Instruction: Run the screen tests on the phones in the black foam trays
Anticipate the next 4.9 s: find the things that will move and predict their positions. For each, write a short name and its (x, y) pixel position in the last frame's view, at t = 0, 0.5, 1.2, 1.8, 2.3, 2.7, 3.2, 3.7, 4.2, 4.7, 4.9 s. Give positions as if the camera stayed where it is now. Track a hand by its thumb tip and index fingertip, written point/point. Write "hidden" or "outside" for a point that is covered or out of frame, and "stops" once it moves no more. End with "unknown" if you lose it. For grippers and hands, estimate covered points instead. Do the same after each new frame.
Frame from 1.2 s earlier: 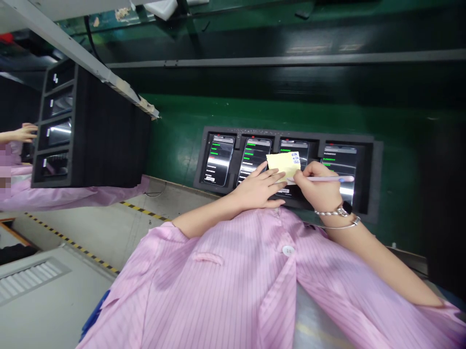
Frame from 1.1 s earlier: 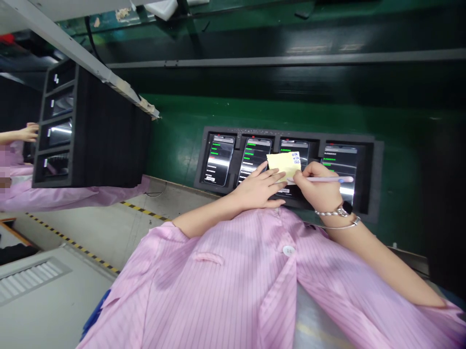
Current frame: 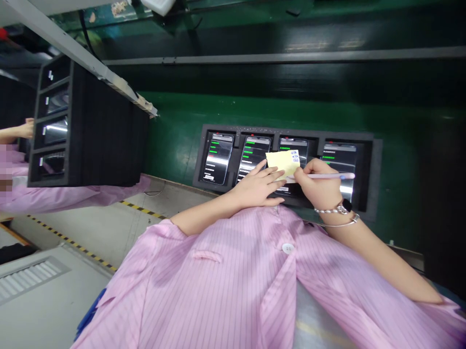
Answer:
pale pink pen: (325, 176) (325, 176) (331, 176) (329, 176) (337, 178) (327, 180) (329, 183) (323, 182) (323, 182) (332, 184) (332, 184)
right hand: (298, 170)/(305, 178) (298, 171)/(306, 178) (302, 170)/(309, 177) (301, 171)/(309, 178) (306, 165)/(315, 175) (302, 167)/(303, 165) (294, 170)/(302, 175) (293, 174)/(302, 182) (294, 175)/(303, 182) (296, 170)/(301, 174) (296, 169)/(299, 174)

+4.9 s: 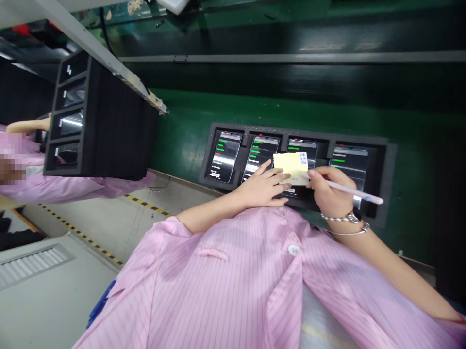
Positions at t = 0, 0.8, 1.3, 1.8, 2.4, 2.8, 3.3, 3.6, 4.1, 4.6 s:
pale pink pen: (344, 188) (326, 173) (325, 176) (431, 212) (316, 227) (248, 203) (239, 170) (247, 164) (244, 177) (356, 214)
yellow label sheet: (291, 168) (297, 169) (300, 171) (308, 181) (272, 178) (240, 178) (200, 177) (199, 176) (206, 175) (261, 183)
left hand: (286, 199)/(290, 186) (289, 200)/(295, 188) (290, 203)/(299, 190) (317, 200)/(316, 173) (282, 202)/(290, 203) (229, 178)/(239, 185) (193, 174)/(202, 180) (192, 172)/(201, 179) (196, 177)/(204, 176) (267, 191)/(276, 186)
right hand: (306, 170)/(309, 176) (311, 171)/(319, 155) (317, 168)/(322, 160) (345, 186)/(362, 169) (288, 203)/(293, 195) (234, 189)/(231, 186) (235, 162)/(235, 159) (237, 161)/(246, 153) (228, 171)/(241, 159) (302, 194)/(309, 183)

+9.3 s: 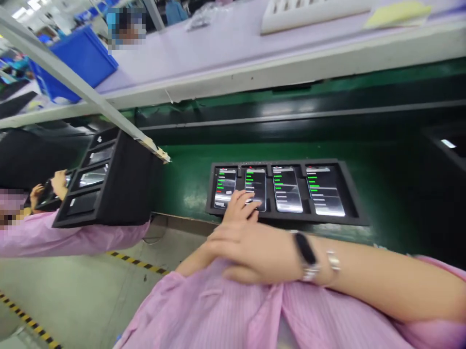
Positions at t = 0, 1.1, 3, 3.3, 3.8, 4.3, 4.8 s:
left hand: (256, 212)/(259, 204) (254, 208)/(248, 190) (214, 195)/(213, 187) (223, 208)/(218, 195) (237, 158)/(234, 152) (234, 156)/(233, 151) (234, 159)/(230, 151)
right hand: (222, 278)/(202, 252) (279, 215)/(281, 200) unknown

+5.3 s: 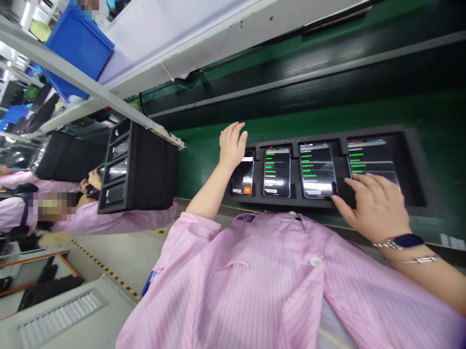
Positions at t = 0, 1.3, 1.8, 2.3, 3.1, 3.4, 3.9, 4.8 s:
black foam tray with four phones: (296, 174) (296, 174) (296, 174) (296, 174) (296, 174) (296, 174) (295, 174) (301, 160)
left hand: (244, 132)/(245, 124) (243, 129)/(240, 112) (272, 192)/(268, 177) (263, 189)/(254, 171) (242, 191)/(238, 182) (240, 194)/(238, 186) (239, 193)/(239, 187) (211, 182)/(215, 171)
right hand: (333, 195)/(346, 180) (331, 195)/(344, 182) (327, 196)/(339, 179) (315, 197)/(325, 174) (376, 204)/(405, 175) (365, 203)/(395, 180) (368, 203)/(381, 187) outside

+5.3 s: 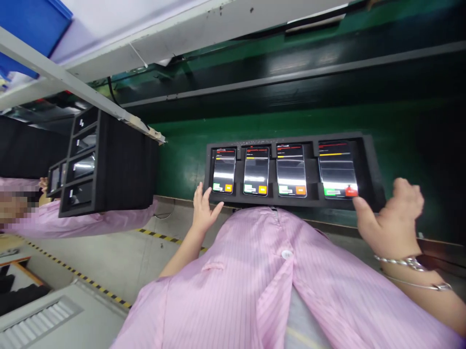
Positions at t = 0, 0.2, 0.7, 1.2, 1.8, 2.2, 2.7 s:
left hand: (221, 203)/(210, 186) (225, 204)/(216, 189) (252, 204)/(248, 187) (255, 198)/(247, 181) (255, 187)/(245, 169) (254, 185)/(246, 167) (230, 181)/(214, 165)
right hand: (348, 198)/(387, 175) (301, 206)/(305, 184) (320, 208)/(333, 189) (298, 201)/(301, 186) (288, 189)/(293, 171) (312, 187)/(327, 167) (332, 189)/(346, 167)

